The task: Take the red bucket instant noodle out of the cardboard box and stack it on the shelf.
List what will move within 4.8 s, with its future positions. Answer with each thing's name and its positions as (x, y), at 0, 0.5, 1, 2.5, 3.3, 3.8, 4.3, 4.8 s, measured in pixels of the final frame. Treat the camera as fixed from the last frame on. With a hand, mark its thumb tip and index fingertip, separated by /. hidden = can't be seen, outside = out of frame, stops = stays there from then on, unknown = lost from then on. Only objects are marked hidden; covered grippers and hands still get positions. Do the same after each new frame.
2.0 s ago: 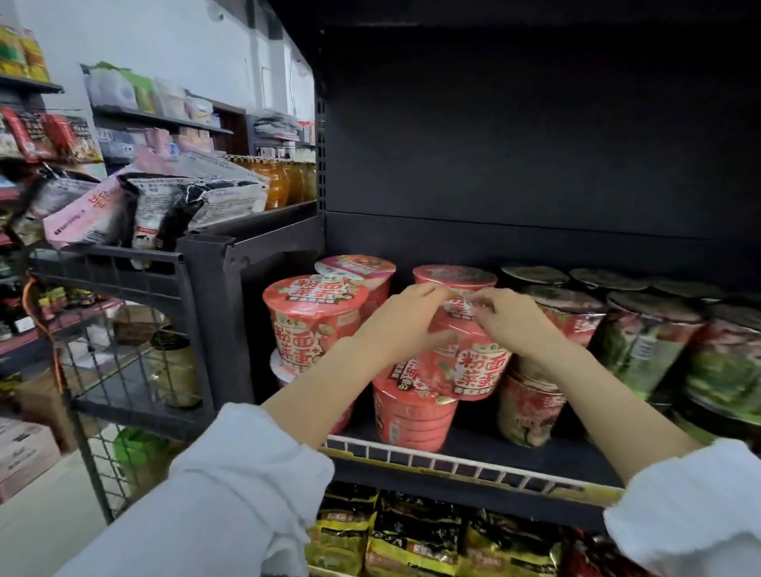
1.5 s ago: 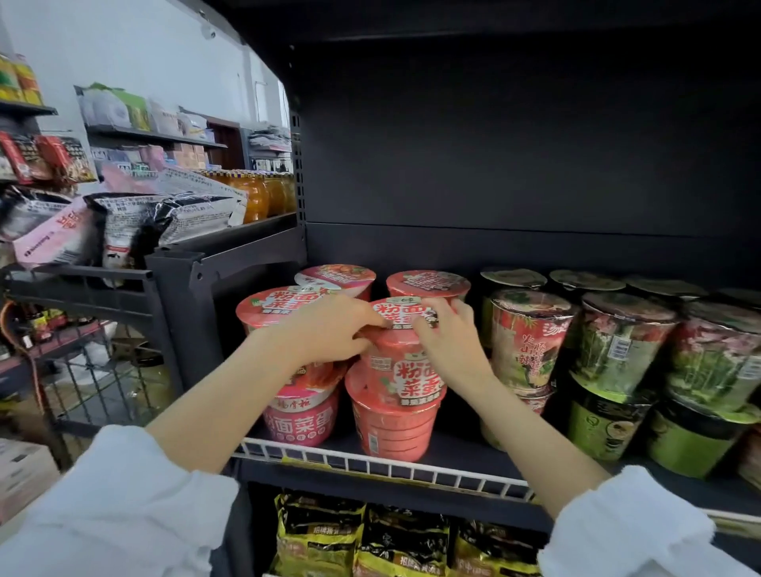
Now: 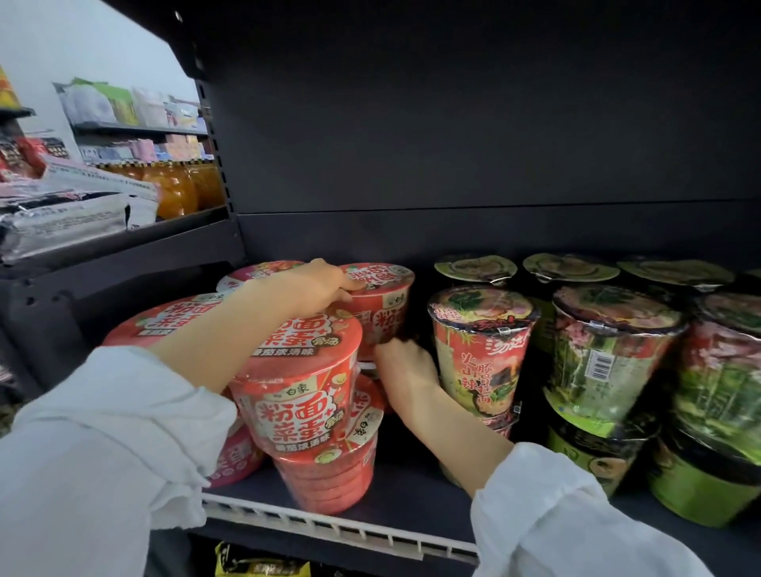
red instant noodle bucket: (297, 383) (297, 383) (297, 383) (321, 378) (325, 379) stops
red instant noodle bucket: (327, 464) (327, 464) (327, 464) (342, 455) (344, 454) (337, 451) (345, 454) (337, 456)
red instant noodle bucket: (378, 300) (380, 302) (377, 300) (355, 286) stops
left hand: (339, 294)/(360, 284) (384, 298)/(381, 288) (378, 297)/(382, 288) (309, 401)/(335, 334) (299, 405)/(331, 333) (297, 404)/(328, 335) (302, 401)/(336, 334) (298, 404)/(328, 335)
right hand: (395, 350)/(384, 352) (404, 355)/(394, 358) (402, 358)/(391, 357) (350, 454)/(379, 455) (361, 449)/(378, 428) (349, 451)/(375, 432) (330, 476)/(361, 452) (309, 476)/(347, 460)

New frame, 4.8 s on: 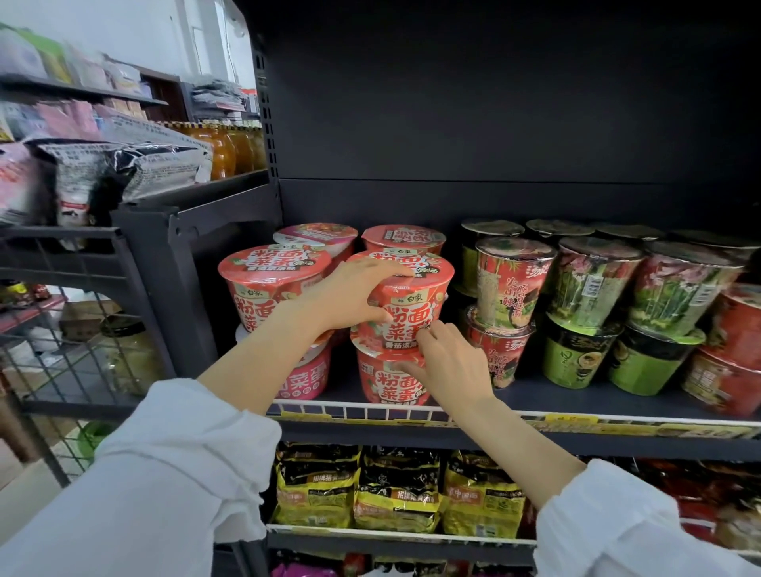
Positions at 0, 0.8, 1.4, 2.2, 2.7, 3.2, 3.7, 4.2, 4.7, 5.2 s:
red instant noodle bucket: (408, 297) (399, 267) stops
pink and green noodle cup: (511, 283) (511, 283) (487, 286) (474, 288) stops
pink and green noodle cup: (499, 351) (499, 351) (474, 358) stops
left hand: (393, 315)/(412, 265) (481, 271)/(473, 244) (522, 271)/(500, 238) (524, 231)/(502, 230) (502, 231)/(491, 228) (483, 237)/(489, 227) (505, 234)/(497, 223) (508, 233)/(500, 221) (503, 221)/(497, 219) (502, 218)/(496, 219)
right hand: (395, 373)/(425, 357) (513, 324)/(541, 304) (469, 335)/(496, 311) (516, 298)/(500, 298) (504, 289)/(490, 283) (510, 284)/(498, 285) (508, 283)/(493, 282) (506, 285)/(492, 288) (501, 299)/(484, 286) (509, 299)/(491, 293)

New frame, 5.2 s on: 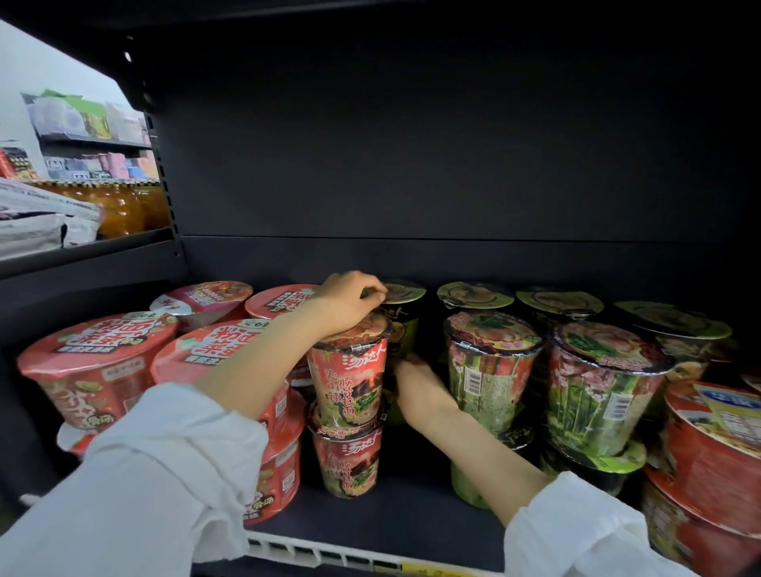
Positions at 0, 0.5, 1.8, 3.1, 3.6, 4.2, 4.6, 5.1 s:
pink and green noodle cup: (350, 374) (355, 372) (384, 368) (381, 366) (379, 368) stops
pink and green noodle cup: (348, 459) (346, 458) (379, 455) stops
pink and green noodle cup: (490, 371) (490, 371) (490, 371) (490, 371) (490, 371) (489, 373) (487, 374) (477, 381)
green and black noodle cup: (482, 470) (482, 470) (482, 470) (482, 470) (482, 470) (475, 467) (477, 471) (470, 486)
left hand: (383, 288)/(387, 287) (356, 347)/(358, 304) (375, 377)/(367, 338) (361, 356)/(372, 323) (371, 358)/(376, 323) (464, 366)/(473, 310) (468, 345)/(491, 326) (490, 371)/(492, 335)
right hand: (404, 384)/(391, 373) (337, 452)/(375, 393) (387, 443)/(408, 413) (378, 435)/(393, 416) (390, 439)/(397, 427) (473, 442)/(512, 419) (494, 445)/(501, 444) (462, 468)/(474, 433)

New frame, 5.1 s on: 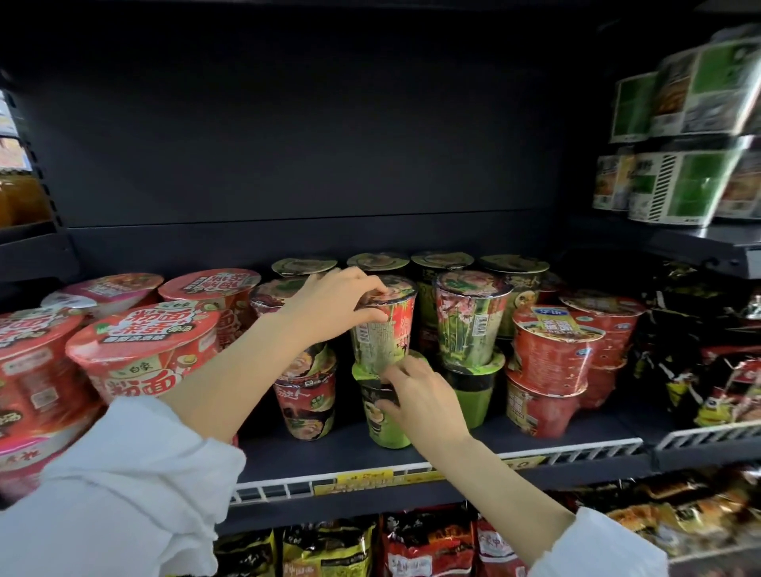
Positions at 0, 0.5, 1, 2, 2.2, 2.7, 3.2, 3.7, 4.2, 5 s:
green and black noodle cup: (378, 265) (378, 265) (388, 272) (385, 278) (387, 279) (390, 275) (383, 276) stops
left hand: (389, 311)/(390, 286) (400, 298)/(378, 289) (382, 256)/(385, 258) (387, 266)/(382, 276) (390, 264)/(383, 275) (404, 257)/(380, 266) (381, 272)/(384, 257) (384, 266)/(381, 256) (372, 263)/(378, 257) (376, 258)/(379, 258)
right hand: (376, 392)/(384, 365) (386, 387)/(399, 365) (398, 340)/(393, 338) (415, 337)/(401, 337) (416, 334)/(400, 330) (416, 315)/(407, 315) (410, 315)/(398, 314) (407, 315)/(397, 312) (404, 313)/(394, 312) (396, 332)/(387, 325)

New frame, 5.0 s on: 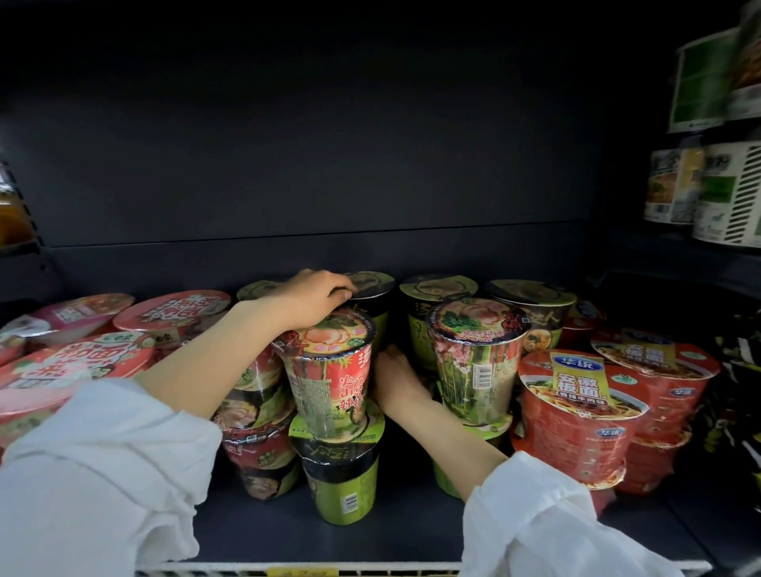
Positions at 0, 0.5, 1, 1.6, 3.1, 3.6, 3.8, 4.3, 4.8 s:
pink and green noodle cup: (328, 376) (328, 376) (337, 382) (344, 379) (346, 371) stops
green and black noodle cup: (340, 476) (340, 476) (342, 474) (365, 466) (363, 452) stops
green and black noodle cup: (370, 297) (353, 291) stops
left hand: (349, 286)/(358, 285) (345, 303)/(350, 301) (347, 366)/(355, 320) (345, 358)/(364, 321) (344, 346)/(361, 313) (346, 346)/(365, 314) (348, 351)/(367, 306) (333, 344)/(359, 316) (328, 343)/(355, 317)
right hand: (379, 373)/(373, 362) (384, 404)/(361, 382) (337, 453)/(361, 406) (368, 448)/(388, 426) (369, 443)/(382, 416) (345, 423)/(380, 420) (348, 427)/(380, 403) (355, 433)/(386, 370) (339, 435)/(369, 394)

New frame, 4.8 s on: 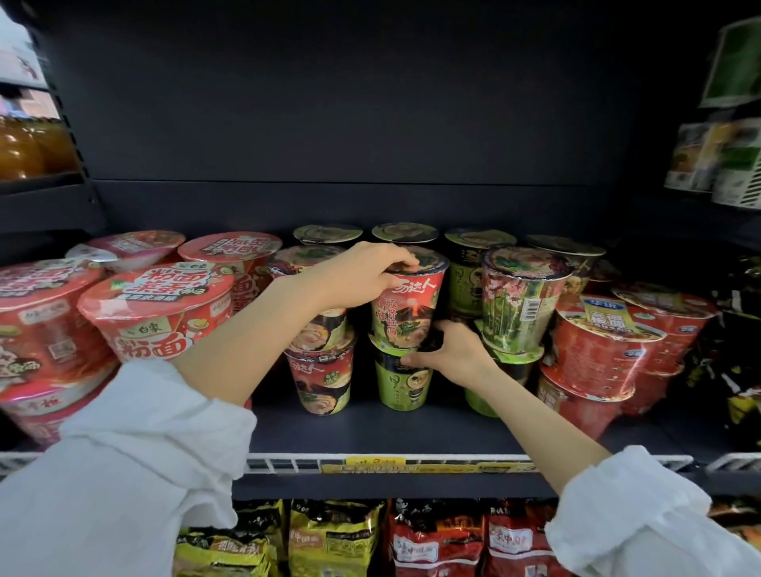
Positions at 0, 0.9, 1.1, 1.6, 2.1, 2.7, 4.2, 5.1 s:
pink and green noodle cup: (407, 299) (407, 299) (407, 300) (407, 304) (387, 260) stops
left hand: (399, 275)/(420, 255) (405, 275)/(420, 260) (404, 276)/(418, 260) (451, 271)/(461, 256) (474, 261)/(481, 222) (465, 240)/(473, 228) (471, 251)/(490, 234) (494, 223)/(501, 217)
right hand: (399, 357)/(418, 328) (387, 355)/(416, 337) (398, 351)/(427, 328) (521, 273)/(507, 260) (515, 281)/(516, 252) (506, 284)/(510, 246) (500, 288)/(512, 251) (507, 299)/(520, 245)

